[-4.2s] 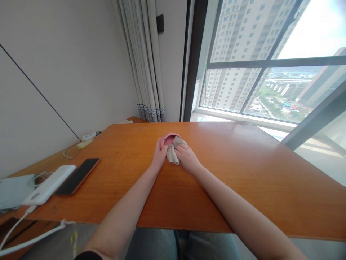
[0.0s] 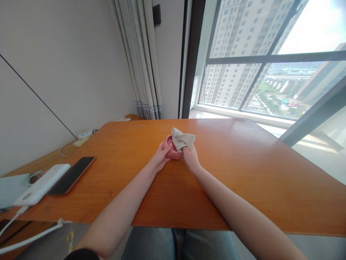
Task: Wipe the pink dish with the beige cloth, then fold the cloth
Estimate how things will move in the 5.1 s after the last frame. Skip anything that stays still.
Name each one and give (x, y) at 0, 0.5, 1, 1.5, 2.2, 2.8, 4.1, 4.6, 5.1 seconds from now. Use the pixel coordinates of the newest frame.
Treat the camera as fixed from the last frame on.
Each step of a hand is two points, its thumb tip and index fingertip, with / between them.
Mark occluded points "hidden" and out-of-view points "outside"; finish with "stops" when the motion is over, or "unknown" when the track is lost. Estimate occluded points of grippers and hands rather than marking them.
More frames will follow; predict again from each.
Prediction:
pink dish: (172, 148) (166, 142) (175, 149) (177, 156) (176, 155) (178, 154) (175, 144) (172, 146) (178, 151)
left hand: (172, 143)/(173, 138) (166, 139)/(169, 136) (171, 142)/(174, 139) (170, 140)/(179, 143) (170, 141)/(178, 144) (175, 145)/(176, 142) (176, 146)/(167, 139) (167, 140)/(171, 138) (172, 143)/(176, 141)
right hand: (183, 145)/(180, 138) (175, 149)/(176, 137) (185, 142)/(182, 137) (187, 143)/(183, 143) (187, 142)/(181, 140) (185, 144)/(180, 139) unknown

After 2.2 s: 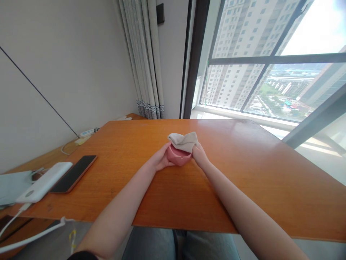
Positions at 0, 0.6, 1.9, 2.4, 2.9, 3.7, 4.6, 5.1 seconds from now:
pink dish: (178, 155) (181, 154) (177, 144) (175, 146) (180, 150) (182, 155) (177, 147) (184, 151)
beige cloth: (183, 142) (185, 142) hidden hidden (187, 135) (183, 137) (188, 134) (190, 133)
left hand: (172, 141)/(180, 144) (177, 145)/(178, 142) (179, 146)/(169, 139) (169, 140)/(173, 138) (175, 142)/(179, 141) (173, 142)/(182, 144) (171, 142)/(174, 139) (177, 144)/(179, 144)

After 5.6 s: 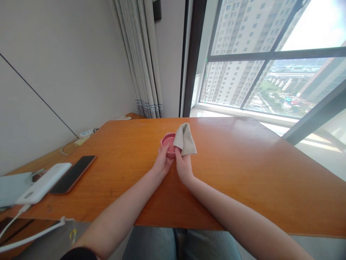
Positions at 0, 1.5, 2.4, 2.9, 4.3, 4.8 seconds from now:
pink dish: hidden (173, 145) (181, 151) (179, 149) (210, 133) (234, 137)
beige cloth: (185, 140) (186, 148) (189, 138) (191, 139) (182, 157) (183, 157)
right hand: (180, 147)/(182, 139) (183, 142)/(181, 140) (187, 141)/(187, 141) (187, 140)/(186, 140) (215, 132)/(215, 130) (240, 135)/(246, 135)

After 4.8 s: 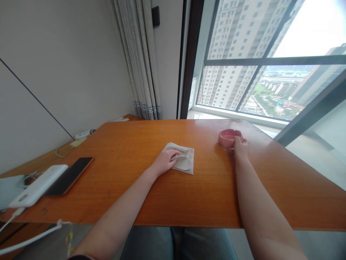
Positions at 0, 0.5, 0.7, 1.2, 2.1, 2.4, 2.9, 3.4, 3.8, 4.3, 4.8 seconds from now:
beige cloth: (180, 158) (174, 155) (173, 154) (170, 155) (166, 147) (166, 148) (166, 148) (167, 149) (167, 151) stops
left hand: (178, 160)/(181, 155) (162, 142)/(162, 141) (157, 141)/(157, 139) (149, 142)/(147, 142) (150, 148)/(150, 150) (148, 155)/(148, 155) (145, 157)/(145, 157) (153, 149)/(153, 144) (150, 150)/(144, 146) (150, 152)/(147, 149) (148, 142)/(145, 135)
right hand: (235, 137)/(240, 137) (235, 138)/(233, 140) (235, 140)/(235, 142) (238, 141)/(240, 142) (186, 152)/(185, 150) (190, 150)/(188, 151) (192, 150)/(188, 151) (176, 153)/(177, 145) (176, 152)/(179, 153) (179, 154)/(181, 146) (176, 155)/(180, 147)

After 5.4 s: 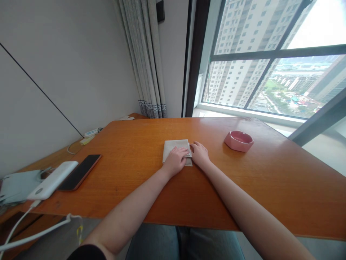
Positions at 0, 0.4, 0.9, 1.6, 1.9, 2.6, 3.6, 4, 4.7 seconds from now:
pink dish: (238, 141) (238, 141) (238, 141) (238, 141) (238, 141) (238, 141) (238, 141) (237, 140) (177, 139)
beige cloth: (176, 150) (177, 151) (179, 153) (254, 168) (262, 169) stops
left hand: (185, 159)/(191, 154) (188, 156)/(189, 153) (176, 152)/(171, 144) unknown
right hand: (191, 149)/(190, 146) (195, 147)/(193, 141) (184, 152)/(186, 154) (261, 164)/(266, 162) (215, 144)/(212, 140) (177, 144)/(173, 147) (236, 132)/(243, 130) (226, 140)/(230, 145) (183, 149)/(184, 140)

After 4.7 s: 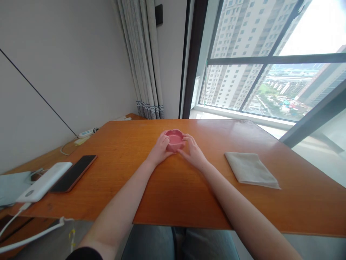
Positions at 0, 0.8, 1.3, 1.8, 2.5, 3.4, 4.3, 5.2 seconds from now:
pink dish: (175, 140) (111, 144) stops
beige cloth: (251, 169) (251, 169) (251, 169) (253, 169) (146, 162) (105, 171) stops
left hand: (176, 151)/(172, 145) (120, 147)/(109, 142) (122, 148)/(114, 144) (151, 147)/(154, 144) (137, 157)/(140, 145) (166, 152)/(170, 149) (183, 151)/(185, 151) (129, 137)/(122, 126)
right hand: (180, 150)/(181, 142) (188, 146)/(189, 137) (195, 147)/(194, 139) (222, 152)/(222, 149) (194, 148)/(191, 144) (187, 152)/(183, 147) (185, 154)/(180, 144) (184, 156)/(179, 149)

